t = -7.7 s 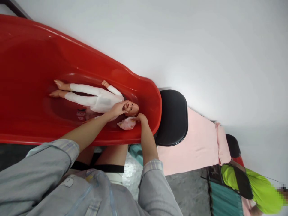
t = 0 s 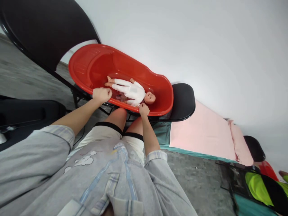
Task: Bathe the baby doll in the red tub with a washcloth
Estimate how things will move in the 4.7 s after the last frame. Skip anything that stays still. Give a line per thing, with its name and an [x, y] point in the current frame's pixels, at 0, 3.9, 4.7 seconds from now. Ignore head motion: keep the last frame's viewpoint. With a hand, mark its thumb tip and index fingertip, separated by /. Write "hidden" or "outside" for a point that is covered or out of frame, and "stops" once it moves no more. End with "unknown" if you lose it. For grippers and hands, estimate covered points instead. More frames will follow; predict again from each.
pale pink washcloth: hidden [128, 85] [118, 84]
left hand: [110, 91]/[108, 93] [112, 88]/[114, 81] [112, 89]/[114, 82]
right hand: [141, 104]/[139, 106] [131, 86]/[130, 82] [113, 91]/[112, 86]

